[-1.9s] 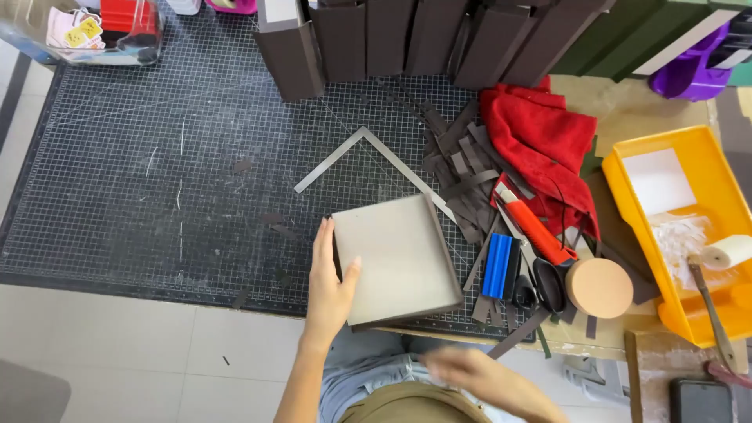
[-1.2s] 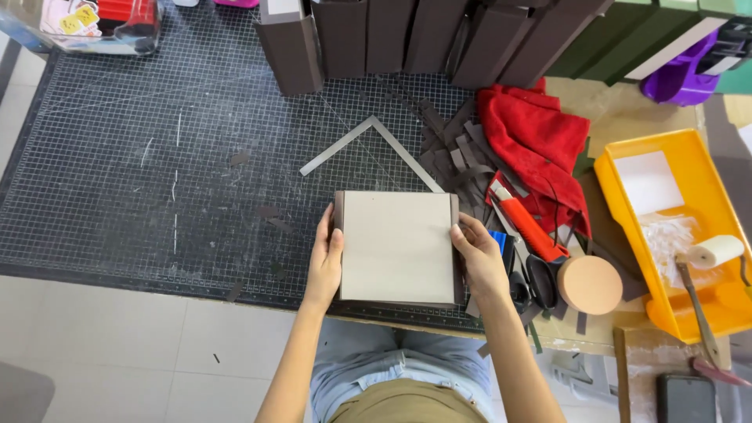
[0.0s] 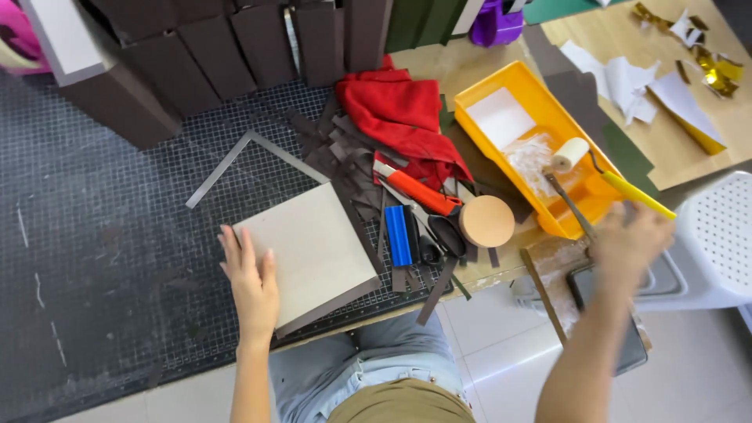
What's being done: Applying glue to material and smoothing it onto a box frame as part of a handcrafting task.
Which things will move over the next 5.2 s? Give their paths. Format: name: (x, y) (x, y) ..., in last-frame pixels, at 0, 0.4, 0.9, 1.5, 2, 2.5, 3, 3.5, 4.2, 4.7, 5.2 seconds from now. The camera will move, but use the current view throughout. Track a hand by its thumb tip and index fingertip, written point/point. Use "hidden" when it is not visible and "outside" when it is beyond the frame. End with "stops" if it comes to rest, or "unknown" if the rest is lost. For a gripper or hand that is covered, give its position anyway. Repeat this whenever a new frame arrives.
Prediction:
square cardboard box with dark brown paper edges: (308, 256) (307, 258) (308, 260) (307, 253) (308, 252) (304, 253) (305, 252) (306, 254) (303, 253) (298, 238) (302, 240)
yellow plastic glue tray: (535, 147) (528, 138) (479, 111) stops
glue brush with olive handle: (571, 207) (571, 207) (571, 207) (524, 128) (508, 137) (493, 165) (493, 165) (493, 165) (464, 90) (495, 117) (513, 135)
round peach-lidded container: (486, 221) (486, 221) (486, 221) (486, 221) (486, 221) (464, 211) (560, 243) (568, 244) stops
left hand: (269, 254)/(240, 228) (262, 263)/(229, 242) (261, 264)/(231, 241) (266, 265)/(240, 246) (267, 264)/(244, 245) (266, 266)/(243, 248) (265, 265)/(244, 247) (266, 266)/(245, 248) (255, 272)/(233, 254) (256, 271)/(234, 254) (330, 307)/(309, 276)
right hand: (620, 205)/(634, 204) (580, 202)/(578, 210) (519, 167)/(512, 173) (557, 110)/(536, 128) (504, 155)/(493, 143) (468, 237)/(463, 226) (567, 263)/(565, 263) (485, 215)/(507, 170) (453, 87)/(457, 105) (482, 113)/(484, 124) (492, 135)/(505, 159)

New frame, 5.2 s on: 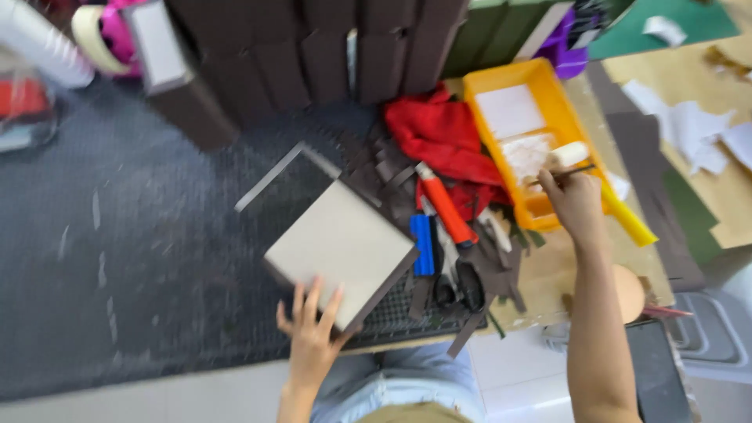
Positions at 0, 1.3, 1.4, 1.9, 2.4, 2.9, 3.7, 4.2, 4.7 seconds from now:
glue brush with olive handle: (564, 174) (451, 300) (447, 291) (467, 259) (418, 342) (402, 368) (436, 296) (435, 323) (455, 267)
right hand: (543, 172)/(554, 197) (409, 282)/(409, 290) (408, 274)/(413, 279) (429, 252)/(431, 255) (375, 328)/(375, 335) (359, 347)/(359, 350) (402, 283)/(405, 291) (387, 314)/(382, 324) (411, 264)/(410, 274)

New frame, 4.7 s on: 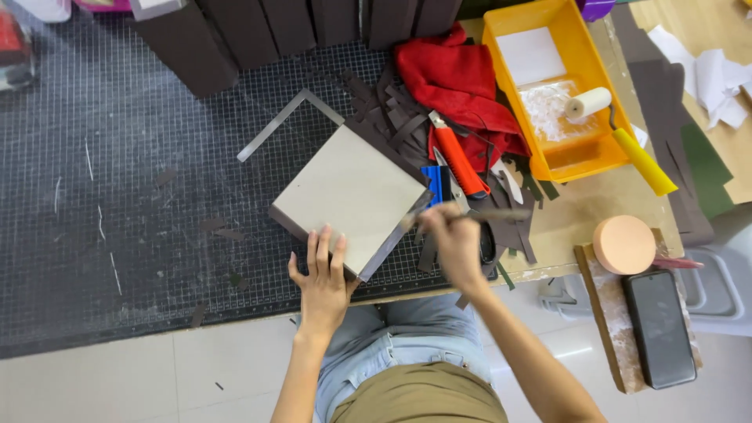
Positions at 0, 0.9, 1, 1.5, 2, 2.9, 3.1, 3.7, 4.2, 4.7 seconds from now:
square cardboard box with dark brown paper edges: (349, 200) (349, 200) (349, 199) (348, 200) (351, 200) (325, 219) stops
glue brush with olive handle: (468, 216) (480, 207) (496, 198) (474, 208) (422, 259) (554, 139) (560, 153) stops
blue squeegee with black edge: (435, 186) (435, 186) (435, 186) (435, 186) (435, 186) (435, 186) (435, 186) (410, 200) (389, 174) (381, 216)
left hand: (365, 277)/(342, 238) (365, 276)/(342, 239) (365, 275)/(342, 238) (366, 277)/(342, 240) (361, 273)/(342, 238) (394, 281)/(345, 249) (370, 257)/(351, 227) (355, 185)/(353, 158) stops
right hand: (423, 213)/(422, 223) (443, 194)/(439, 197) (455, 191)/(453, 196) (437, 198)/(433, 208) (406, 249)/(400, 253) (534, 135)/(529, 129) (427, 192)/(449, 169) (411, 194)/(426, 174) (381, 172)/(396, 131) (383, 228)/(377, 186)

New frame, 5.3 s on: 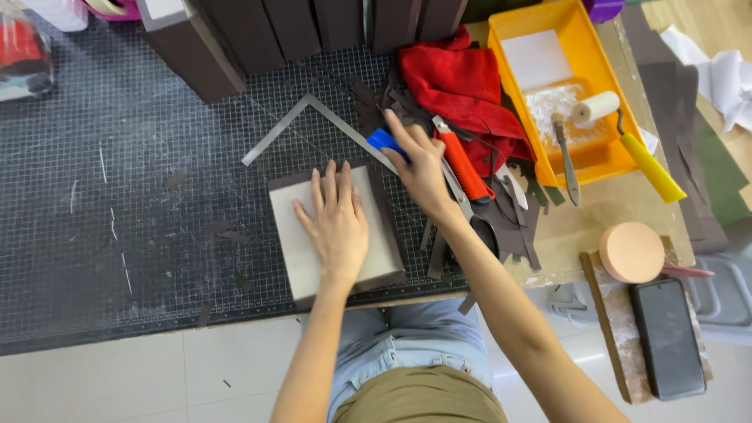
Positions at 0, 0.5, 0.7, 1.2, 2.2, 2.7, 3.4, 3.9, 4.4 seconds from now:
blue squeegee with black edge: (385, 143) (365, 169) (360, 170) (381, 178) (379, 260) (393, 256) (363, 162) (362, 162) (382, 238)
left hand: (355, 191)/(349, 167) (378, 203)/(346, 169) (375, 207)/(341, 167) (351, 202)/(319, 166) (346, 192)/(325, 168) (377, 158)/(350, 130) (333, 150)/(341, 126) (334, 150)/(343, 126) (328, 151)/(340, 124)
right hand: (385, 151)/(390, 113) (373, 181)/(366, 148) (370, 185)/(360, 153) (388, 188)/(382, 157) (388, 270)/(374, 239) (409, 259)/(385, 248) (375, 160)/(362, 157) (370, 161)/(357, 163) (402, 235)/(381, 236)

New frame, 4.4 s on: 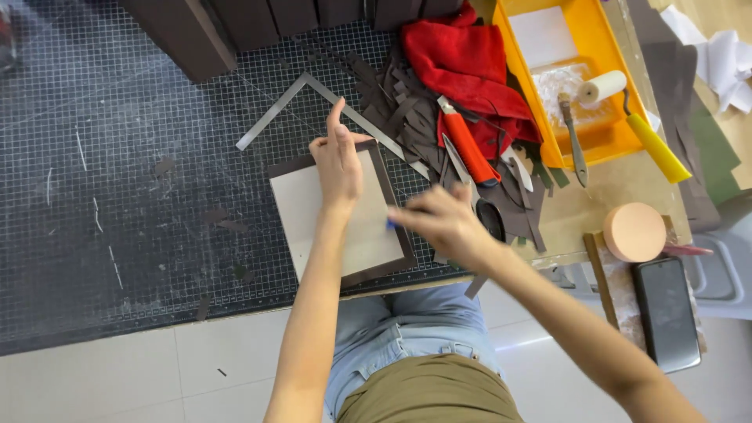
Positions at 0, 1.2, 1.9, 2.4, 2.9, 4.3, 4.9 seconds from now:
blue squeegee with black edge: (395, 222) (435, 255) (426, 249) (420, 245) (402, 140) (421, 213) (413, 166)
left hand: (334, 129)/(343, 101) (345, 129)/(350, 105) (343, 128)/(351, 105) (336, 129)/(347, 105) (341, 128)/(348, 105) (348, 125)/(354, 108) (353, 123)/(357, 106)
right hand: (412, 219)/(391, 220) (434, 262)/(406, 270) (395, 179)/(370, 177) (422, 249)/(396, 250) (396, 151)/(399, 124) (416, 220)/(423, 208) (399, 173)/(410, 160)

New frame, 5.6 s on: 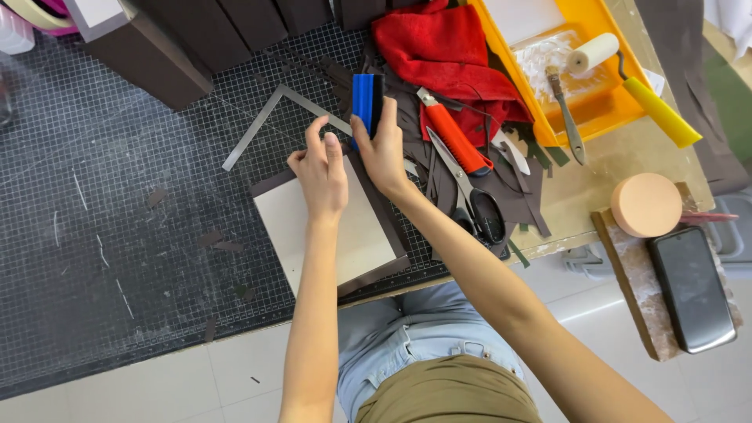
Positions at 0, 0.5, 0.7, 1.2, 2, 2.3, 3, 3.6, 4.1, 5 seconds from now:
blue squeegee with black edge: (368, 108) (387, 193) (390, 220) (348, 157) (375, 232) (352, 150) (390, 172) stops
black-handled scissors: (472, 200) (472, 200) (472, 200) (472, 200) (472, 200) (472, 200) (474, 217) (458, 270) (455, 267) (325, 256)
left hand: (328, 138)/(332, 120) (321, 136)/(336, 116) (320, 137)/(335, 116) (321, 138)/(333, 118) (322, 137)/(334, 117) (322, 140)/(332, 118) (390, 268)/(383, 251) (379, 257)/(377, 251) stops
right hand: (354, 119)/(371, 101) (415, 186)/(386, 180) (424, 218)/(388, 209) (355, 158)/(338, 130) (392, 232)/(369, 220) (372, 147)/(350, 135) (483, 238)/(490, 189) (482, 293)/(464, 271) (478, 285)/(461, 268) (385, 240)/(340, 245)

